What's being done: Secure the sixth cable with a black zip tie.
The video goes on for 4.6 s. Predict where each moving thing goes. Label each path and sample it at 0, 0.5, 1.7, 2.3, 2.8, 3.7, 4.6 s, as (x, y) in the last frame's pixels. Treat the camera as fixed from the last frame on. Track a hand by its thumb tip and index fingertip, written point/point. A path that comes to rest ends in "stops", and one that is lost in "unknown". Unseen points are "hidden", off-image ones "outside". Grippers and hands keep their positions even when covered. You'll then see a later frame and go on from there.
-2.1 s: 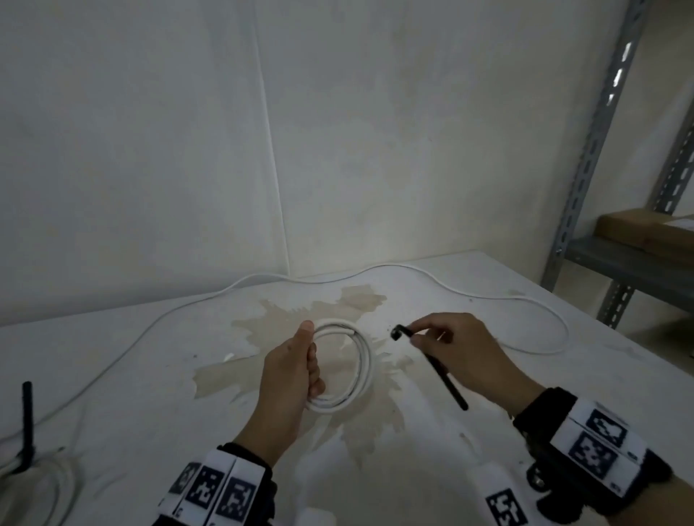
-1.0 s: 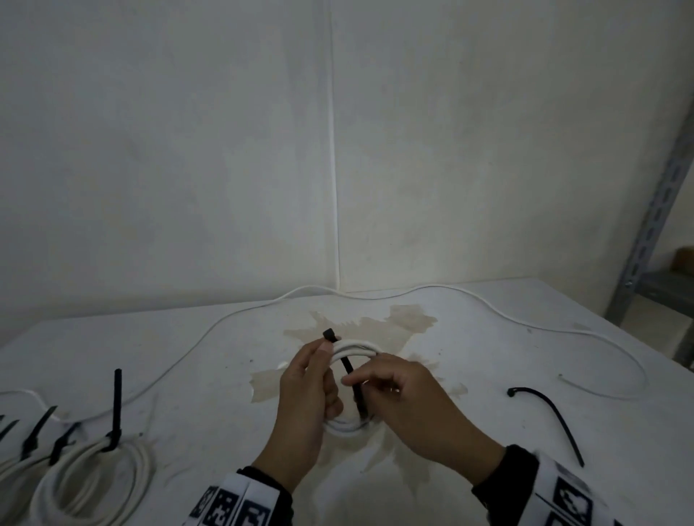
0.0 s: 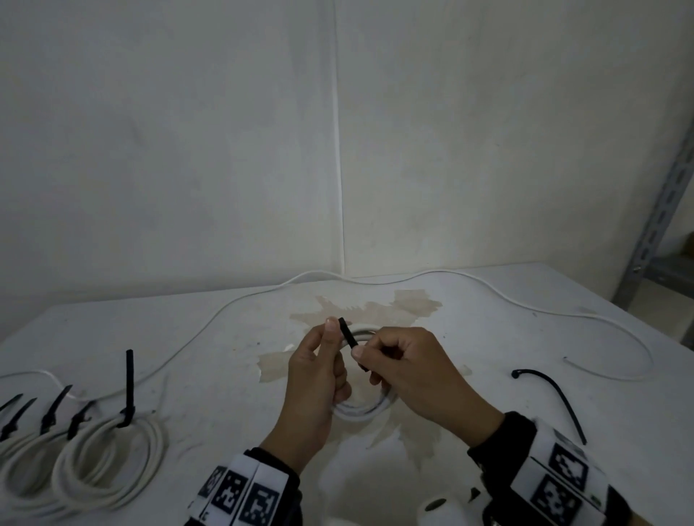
coiled white cable: (359, 375) (356, 379) (378, 406) (380, 403) (378, 398) (353, 365) (305, 374)
black zip tie: (350, 337) (346, 336) (383, 329) (384, 309) (388, 304) (338, 298) (286, 314)
left hand: (333, 319)/(352, 339) (335, 326)/(353, 339) (378, 347)/(383, 367) (383, 347)/(384, 370) (387, 343)/(387, 364) (319, 311)/(343, 348) (262, 357)/(282, 364)
right hand: (352, 347)/(362, 368) (346, 341)/(354, 364) (378, 271)/(375, 291) (365, 300)/(373, 309) (369, 294)/(376, 301) (364, 311)/(358, 339) (318, 326)/(293, 331)

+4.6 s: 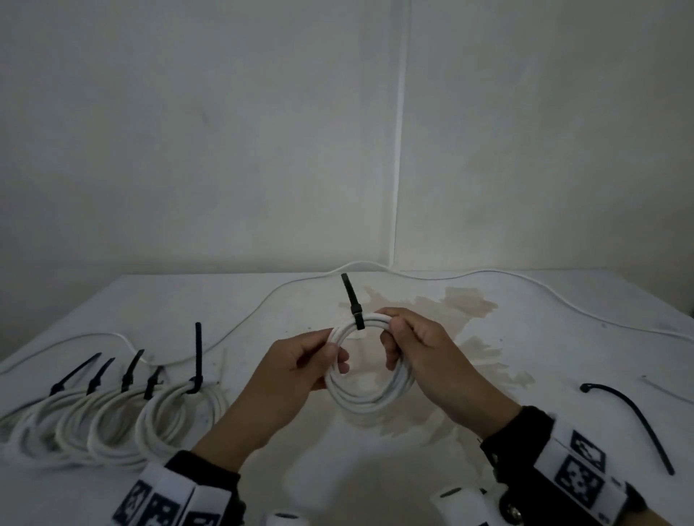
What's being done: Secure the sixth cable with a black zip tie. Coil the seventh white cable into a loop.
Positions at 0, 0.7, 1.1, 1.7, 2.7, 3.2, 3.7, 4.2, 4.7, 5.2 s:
coiled white cable: (369, 363) (271, 392) (243, 410) (233, 424) stops
black zip tie: (354, 302) (259, 334) (231, 360) (224, 378) stops
long white cable: (410, 275) (410, 275) (410, 275) (410, 275) (410, 275) (410, 275) (292, 307) (373, 282) (426, 317) (423, 326)
left hand: (329, 342)/(350, 351) (236, 366)/(246, 379) (207, 377)/(209, 401) (206, 381)/(200, 387) (158, 330)/(158, 325) (163, 326)/(162, 320) (171, 286)/(148, 274) (174, 235)/(165, 244) (262, 263)/(275, 288) (255, 266)/(269, 284)
right hand: (387, 316)/(362, 319) (268, 347)/(268, 328) (230, 374)/(250, 346) (236, 390)/(253, 368) (236, 331)/(232, 320) (216, 336)/(218, 335) (216, 257)/(213, 262) (356, 223)/(355, 231) (483, 238)/(468, 235) (483, 258)/(468, 252)

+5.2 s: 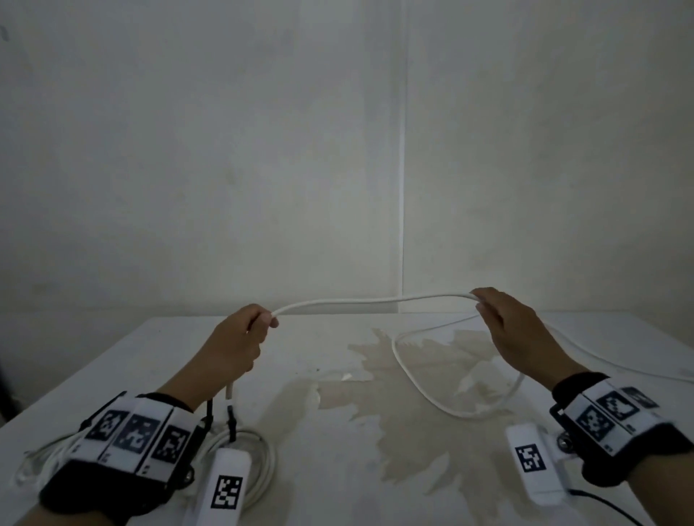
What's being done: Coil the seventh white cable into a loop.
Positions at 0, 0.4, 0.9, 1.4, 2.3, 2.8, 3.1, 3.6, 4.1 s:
long white cable: (434, 369) (403, 354) (434, 374) (420, 377) (420, 383) (417, 385) (419, 385) (423, 395) (420, 388)
left hand: (265, 311)/(276, 328) (274, 284)/(293, 288) (327, 324)/(340, 332) (336, 318)/(343, 355) (324, 325)/(337, 333) (324, 355)/(326, 352) (351, 357)/(337, 365) (337, 342)/(323, 349) (331, 338)/(337, 360)
right hand: (477, 303)/(464, 296) (418, 363)/(410, 363) (348, 325)/(354, 331) (352, 318)/(340, 333) (352, 316)/(351, 327) (361, 320)/(361, 333) (364, 321)/(364, 332) (358, 333)/(363, 348) (370, 328)/(373, 342)

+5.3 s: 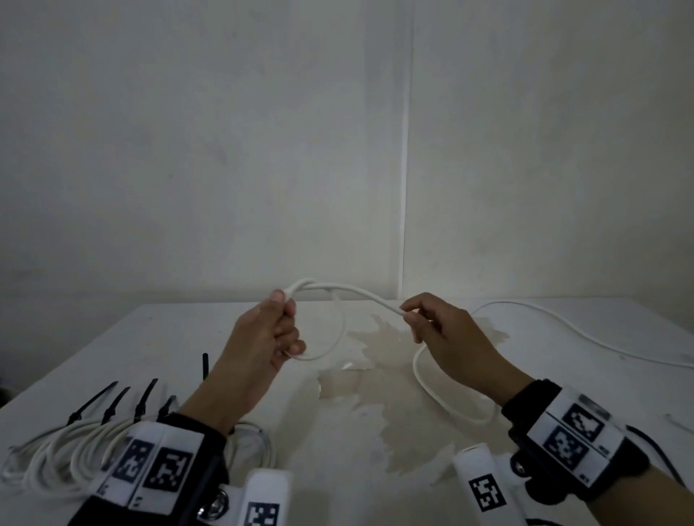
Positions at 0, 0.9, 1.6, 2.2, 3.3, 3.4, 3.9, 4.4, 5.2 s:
long white cable: (415, 358) (314, 360) (351, 372) (361, 375) (356, 350) (357, 348) (369, 372) (341, 340) (294, 334)
left hand: (280, 288)/(293, 308) (263, 283)/(280, 309) (338, 318)/(351, 352) (352, 334)/(354, 364) (317, 302)/(328, 335) (320, 301)/(329, 337) (342, 314)/(348, 356) (296, 293)/(297, 328) (248, 288)/(268, 314)
right hand: (404, 312)/(401, 319) (340, 367)/(344, 365) (332, 352)/(345, 340) (365, 319)/(356, 330) (363, 314)/(349, 322) (367, 310)/(354, 321) (390, 281)/(382, 297) (384, 309)/(371, 324) (326, 392)/(335, 402)

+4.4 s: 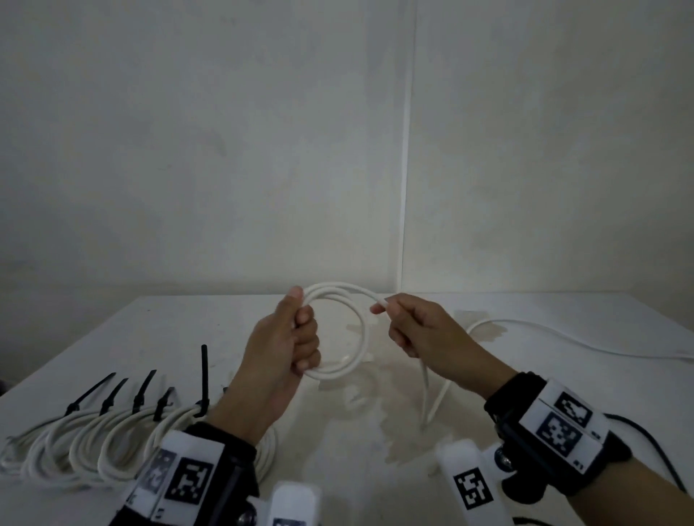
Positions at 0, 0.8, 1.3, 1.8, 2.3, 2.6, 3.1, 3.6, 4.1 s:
long white cable: (342, 332) (294, 326) (341, 371) (351, 374) (355, 353) (356, 348) (336, 332) (261, 304) (283, 310)
left hand: (297, 284)/(298, 320) (249, 279)/(268, 305) (322, 312)/(341, 354) (346, 309)/(343, 352) (329, 299)/(331, 341) (334, 304)/(334, 339) (300, 287)/(298, 321) (208, 273)/(217, 303) (249, 279)/(266, 309)
right hand: (385, 301)/(372, 316) (327, 383)/(335, 394) (319, 363)/(337, 345) (340, 326)/(331, 327) (363, 302)/(364, 330) (361, 294)/(356, 317) (383, 299)/(365, 309) (387, 321)/(381, 324) (323, 367)/(329, 371)

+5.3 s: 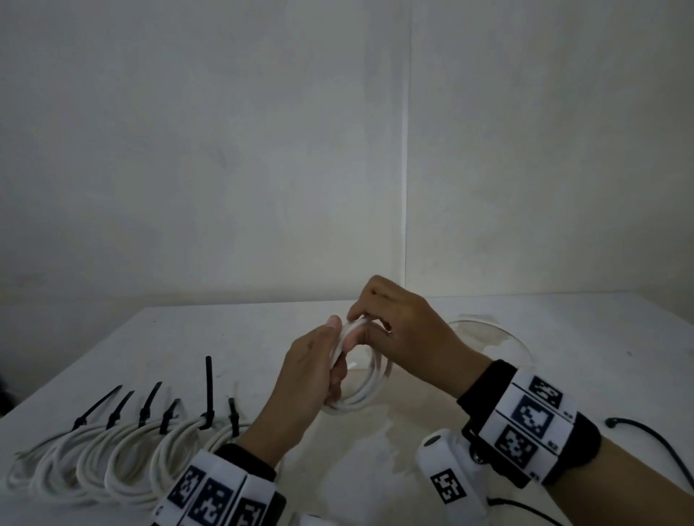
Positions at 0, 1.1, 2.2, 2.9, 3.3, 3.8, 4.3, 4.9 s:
long white cable: (358, 369) (366, 369) (373, 377) (341, 350) (262, 324) (230, 323) (322, 366) (368, 373)
left hand: (335, 317)/(343, 359) (344, 305)/(348, 354) (371, 328)/(366, 366) (312, 303)/(296, 341) (214, 290)/(214, 330) (188, 291)/(208, 316) (312, 319)/(320, 362) (342, 322)/(342, 356)
right hand: (344, 325)/(347, 318) (339, 311)/(359, 328) (366, 314)/(378, 349) (393, 301)/(383, 313) (385, 332)/(370, 329) (314, 409)/(323, 413) (317, 361)/(314, 365) (360, 311)/(358, 345)

